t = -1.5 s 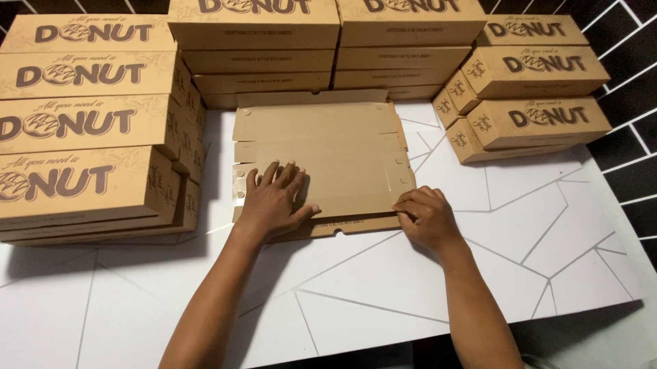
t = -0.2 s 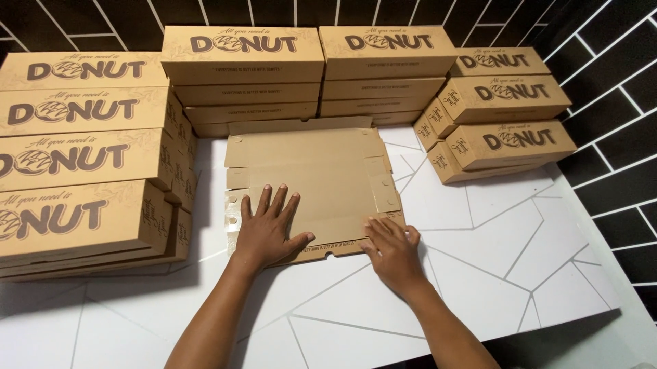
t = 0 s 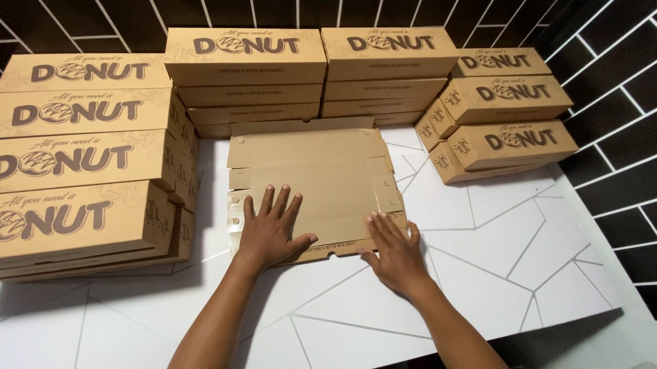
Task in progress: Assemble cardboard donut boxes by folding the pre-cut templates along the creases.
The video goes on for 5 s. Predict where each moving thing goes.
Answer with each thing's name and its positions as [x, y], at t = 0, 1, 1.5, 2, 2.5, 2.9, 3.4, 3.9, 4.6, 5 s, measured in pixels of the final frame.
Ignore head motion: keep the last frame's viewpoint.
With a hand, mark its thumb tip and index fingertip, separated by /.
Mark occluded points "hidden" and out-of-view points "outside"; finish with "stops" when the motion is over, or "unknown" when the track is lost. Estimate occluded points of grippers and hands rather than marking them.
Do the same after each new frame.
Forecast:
right hand: [357, 249]/[367, 223] [367, 241]/[370, 227] [373, 235]/[372, 226] [374, 217]/[398, 194] [373, 216]/[387, 194] [369, 217]/[366, 200] [359, 212]/[359, 195] [363, 207]/[362, 190] [358, 216]/[357, 200] [360, 215]/[359, 202]

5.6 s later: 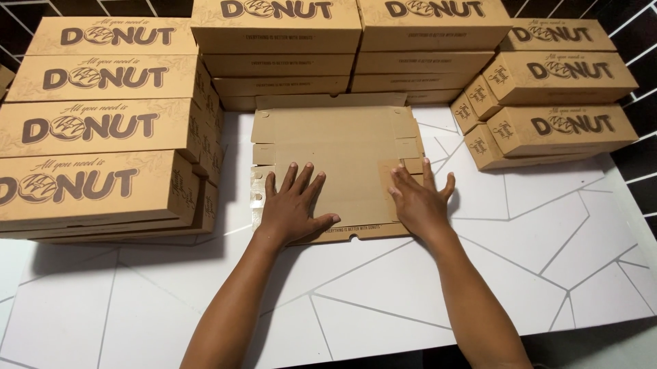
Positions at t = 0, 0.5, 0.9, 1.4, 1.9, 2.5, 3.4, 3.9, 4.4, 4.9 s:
left hand: [338, 218]/[323, 176] [330, 205]/[322, 176] [326, 204]/[322, 178] [327, 203]/[315, 181] [325, 200]/[315, 176] [325, 196]/[314, 174] [328, 205]/[317, 178] stops
right hand: [393, 188]/[395, 174] [386, 200]/[387, 186] [390, 194]/[390, 182] [392, 195]/[392, 183] [393, 190]/[396, 176] [391, 195]/[390, 184] [384, 174]/[422, 151] [388, 170]/[392, 156] [391, 171]/[392, 155] [387, 166]/[387, 150]

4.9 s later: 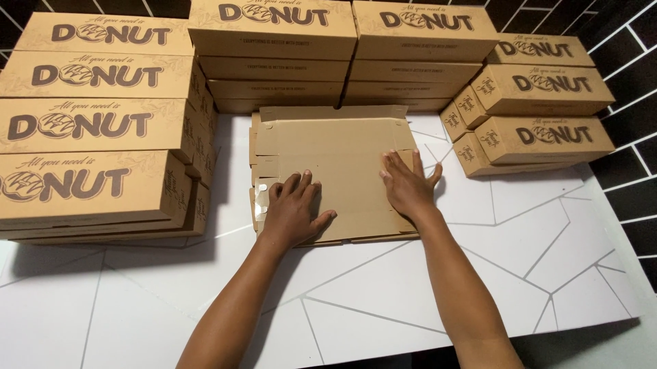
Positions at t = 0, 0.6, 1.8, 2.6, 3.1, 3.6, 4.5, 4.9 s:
flat cardboard donut box template: [335, 171] [338, 173] [335, 182] stops
left hand: [333, 211]/[319, 185] [334, 211]/[320, 185] [334, 221]/[315, 196] stops
right hand: [386, 173]/[386, 158] [385, 182]/[384, 168] [390, 178]/[390, 165] [393, 159]/[405, 131] [397, 145]/[401, 125] [398, 140]/[391, 142] [387, 150]/[387, 138] [387, 148]/[388, 137]

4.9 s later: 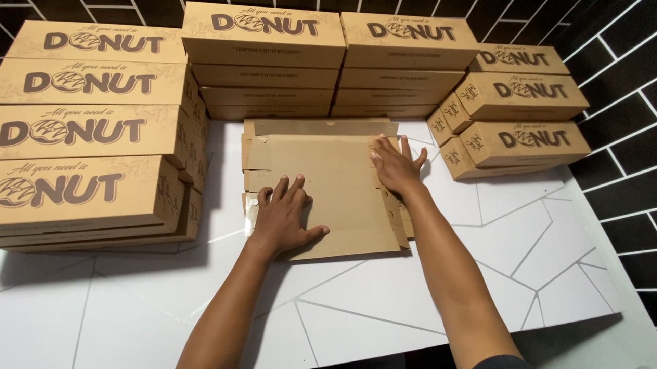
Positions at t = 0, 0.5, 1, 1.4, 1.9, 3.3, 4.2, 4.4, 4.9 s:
right hand: [375, 153]/[376, 142] [374, 151]/[374, 140] [372, 152]/[375, 140] [374, 163]/[378, 149] [379, 176]/[383, 162] [372, 174]/[385, 159] [373, 147]/[377, 135] [371, 145]/[376, 133] [371, 144]/[376, 126]

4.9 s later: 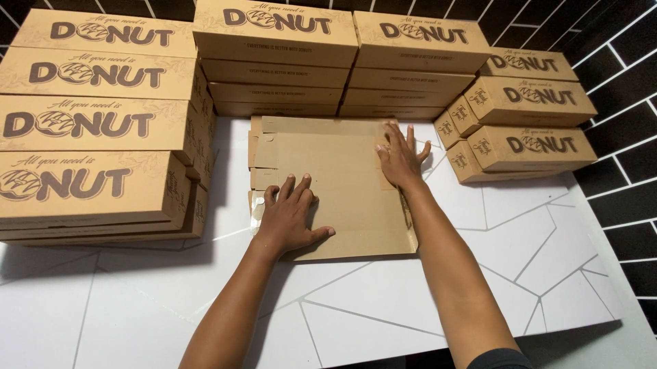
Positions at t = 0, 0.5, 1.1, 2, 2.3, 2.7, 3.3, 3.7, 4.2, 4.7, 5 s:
left hand: [332, 231]/[314, 205] [331, 231]/[313, 205] [332, 231]/[314, 205] [284, 231]/[278, 205] [252, 251]/[272, 211] [280, 244]/[277, 216] [269, 241]/[275, 217] [295, 243]/[284, 217] [298, 242]/[288, 213] [297, 242]/[284, 208] [298, 230]/[283, 207]
right hand: [379, 146]/[384, 128] [380, 146]/[384, 134] [387, 153]/[386, 145] [369, 207]/[383, 185] [370, 207]/[383, 184] unknown

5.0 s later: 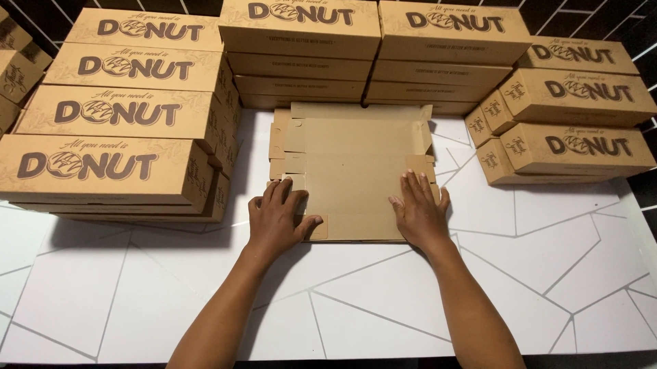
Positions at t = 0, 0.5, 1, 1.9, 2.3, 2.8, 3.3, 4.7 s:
left hand: [319, 217]/[306, 194] [318, 219]/[276, 189] [311, 223]/[275, 186] [318, 222]/[311, 193] [317, 222]/[312, 193] [328, 212]/[313, 187] [322, 203]/[311, 180] [313, 214]/[307, 204]

